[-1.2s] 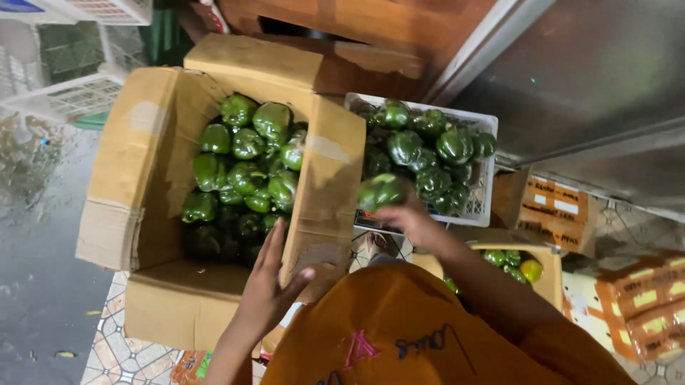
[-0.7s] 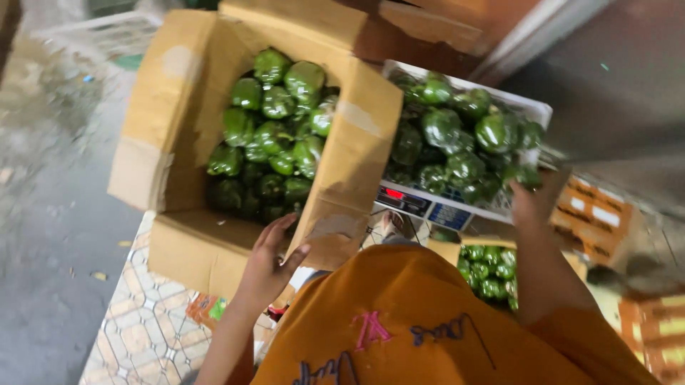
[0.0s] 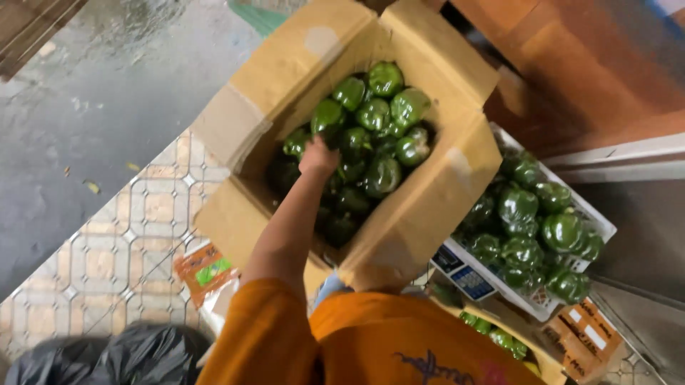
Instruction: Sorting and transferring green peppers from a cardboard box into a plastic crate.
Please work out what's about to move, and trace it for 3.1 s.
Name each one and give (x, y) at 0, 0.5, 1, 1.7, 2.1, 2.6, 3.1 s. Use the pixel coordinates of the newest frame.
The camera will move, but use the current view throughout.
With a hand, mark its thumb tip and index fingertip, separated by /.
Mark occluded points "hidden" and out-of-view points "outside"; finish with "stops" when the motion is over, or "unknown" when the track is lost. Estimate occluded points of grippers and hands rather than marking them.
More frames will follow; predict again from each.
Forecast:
green bell pepper: (327, 118) (322, 111) (383, 163) (459, 277) (495, 265) (525, 252) (510, 263)
left hand: (339, 152)/(319, 141) (341, 121)/(309, 125) (381, 186)/(372, 143) (413, 231)/(457, 282) (490, 311)/(475, 224) (488, 299)/(490, 235) (460, 307)/(461, 246)

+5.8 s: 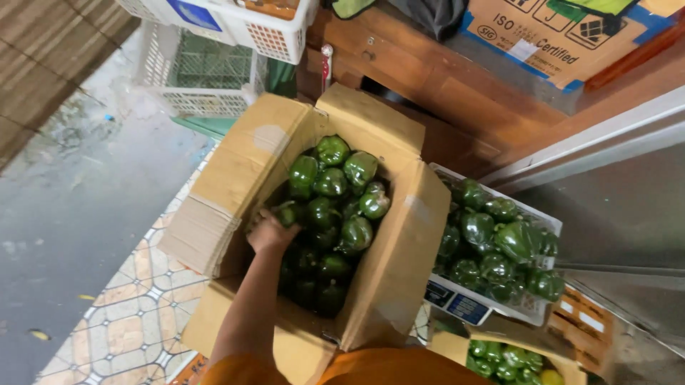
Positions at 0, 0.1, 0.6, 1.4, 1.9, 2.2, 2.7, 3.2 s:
green bell pepper: (285, 214) (294, 206) (466, 301) (568, 324) (571, 344) (557, 340) (616, 311) (497, 209)
left hand: (297, 227)/(261, 210) (304, 213)/(277, 200) (466, 329)/(420, 251) (500, 351)/(484, 293) (506, 349)/(488, 284) (499, 357)/(477, 283) (424, 345)/(433, 296) (385, 318)/(389, 297)
right hand: (566, 360)/(576, 353) (541, 349)/(551, 341) (476, 295)/(451, 252) (523, 347)/(530, 276) (509, 367)/(538, 293) (499, 365)/(520, 289) (560, 304)/(583, 294) (473, 228)/(492, 196)

